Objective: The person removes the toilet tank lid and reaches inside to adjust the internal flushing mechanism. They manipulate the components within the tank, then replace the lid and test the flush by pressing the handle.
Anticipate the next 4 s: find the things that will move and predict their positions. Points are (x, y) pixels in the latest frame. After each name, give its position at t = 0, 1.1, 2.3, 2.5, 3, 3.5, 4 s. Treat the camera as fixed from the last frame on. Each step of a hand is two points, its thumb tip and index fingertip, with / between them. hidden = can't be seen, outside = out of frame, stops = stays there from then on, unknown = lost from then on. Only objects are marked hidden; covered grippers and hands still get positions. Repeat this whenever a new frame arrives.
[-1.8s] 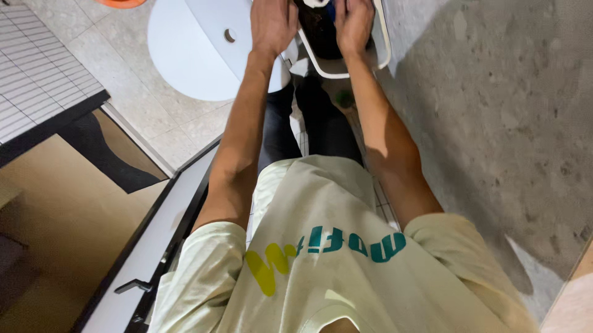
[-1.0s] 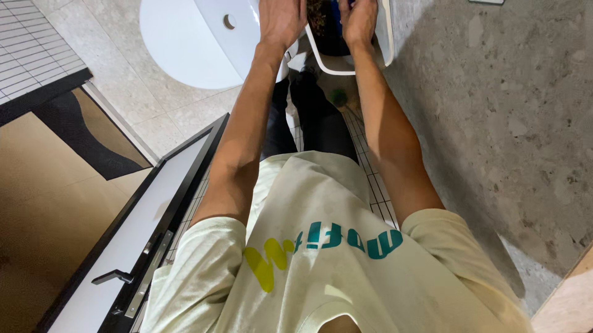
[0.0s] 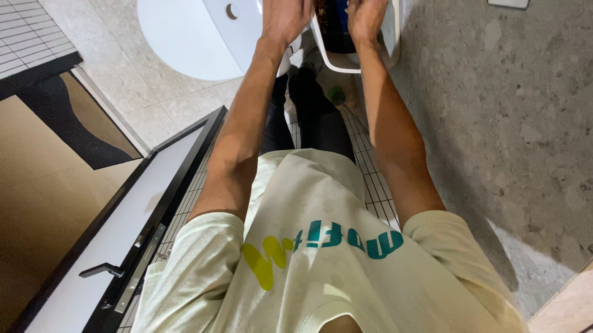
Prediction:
white ceramic toilet tank lid: (232, 15) (247, 40) (289, 71) (324, 85) (377, 104) (370, 113) (387, 109)
white toilet seat and cover: (182, 33) (214, 71) (192, 44) (203, 50) (314, 57) (314, 58) (321, 62)
right hand: outside (256, 51)/(271, 17) (295, 88)/(298, 55) (322, 107)/(323, 90) (361, 119)/(362, 100) (355, 116)/(353, 107) (373, 107)/(372, 100)

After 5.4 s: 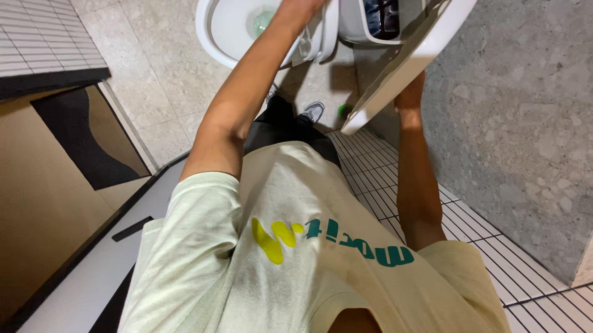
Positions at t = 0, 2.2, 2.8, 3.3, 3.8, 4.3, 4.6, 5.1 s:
white ceramic toilet tank lid: (412, 57) (364, 85) (368, 79) (367, 70) (332, 74) (330, 62) (336, 58) (343, 48)
white toilet seat and cover: (324, 28) (234, 22) (234, 22) (265, 29) (261, 54) stops
right hand: (402, 58)/(404, 46) (354, 94)/(384, 74) (357, 90)/(384, 69) (354, 85)/(366, 66) (336, 87)/(343, 56) (340, 81)/(355, 48) (344, 69)/(366, 42) (349, 61)/(359, 42)

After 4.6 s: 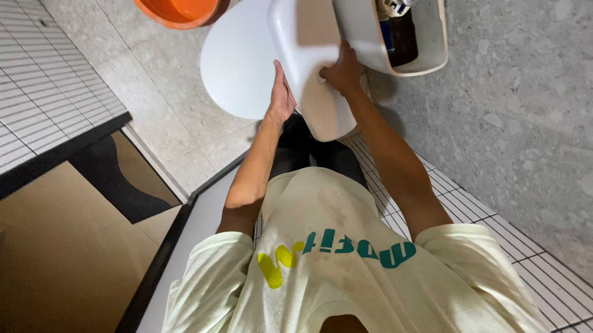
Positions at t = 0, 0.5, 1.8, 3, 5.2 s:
white ceramic toilet tank lid: (310, 63) (314, 54) (309, 58) (313, 61) outside
chrome flush button: hidden outside outside hidden (435, 64)
left hand: (275, 62)/(297, 59) (318, 60)/(306, 46) (314, 55)/(294, 47) (320, 57)/(302, 49) outside
right hand: (321, 71)/(338, 40) (323, 64)/(331, 42) outside outside (446, 31)/(441, 28)

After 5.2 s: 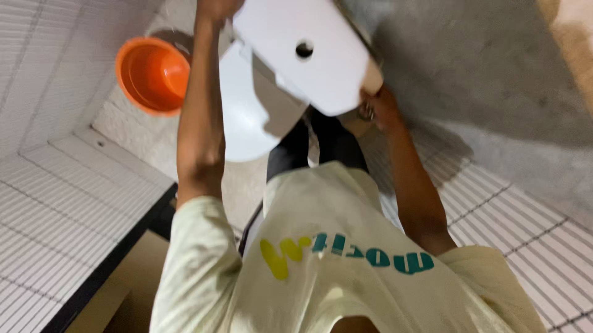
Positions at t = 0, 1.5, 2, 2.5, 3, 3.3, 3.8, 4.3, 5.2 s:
white ceramic toilet tank lid: (306, 48) outside (324, 3) (331, 2) (325, 23) (314, 26) (314, 30) (311, 29) (308, 34)
chrome flush button: (367, 111) (382, 58) (379, 61) (358, 50) (331, 9) (327, 11) (322, 9) (325, 7) (318, 12)
right hand: (364, 81)/(364, 76) (380, 27)/(391, 32) (376, 34)/(387, 37) (359, 38)/(375, 25) (322, 16)/outside (328, 20)/outside (322, 18)/(321, 5) (325, 18)/(325, 1) (322, 28)/outside

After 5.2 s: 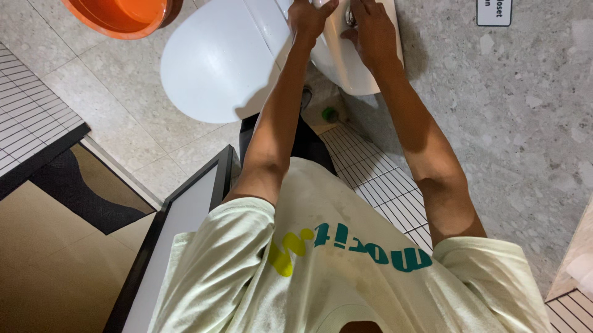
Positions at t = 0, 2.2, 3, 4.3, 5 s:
left hand: (335, 3)/(315, 13) (332, 16)/(328, 17) (327, 11)/(329, 16) (319, 8)/(320, 15) (320, 9)/(322, 15)
right hand: (347, 33)/outside (348, 24)/(357, 17) (352, 21)/(359, 16) (358, 23)/(359, 12) (348, 31)/(356, 10)

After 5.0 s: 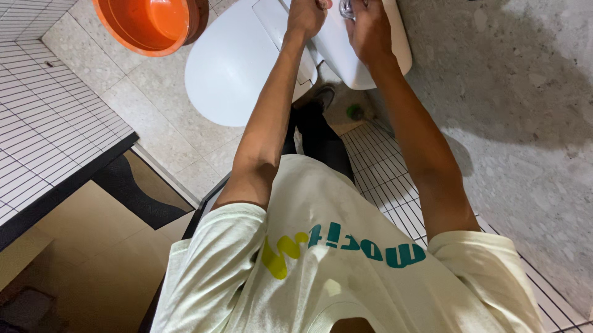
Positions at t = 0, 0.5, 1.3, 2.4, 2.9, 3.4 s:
left hand: (321, 2)/(323, 8) (320, 2)/(324, 7) (322, 6)/(326, 7) (323, 7)/(327, 6) (326, 5)/(330, 4) outside
right hand: (348, 19)/outside (362, 13)/outside (369, 18)/(361, 1) (353, 10)/outside (345, 13)/outside (341, 10)/outside

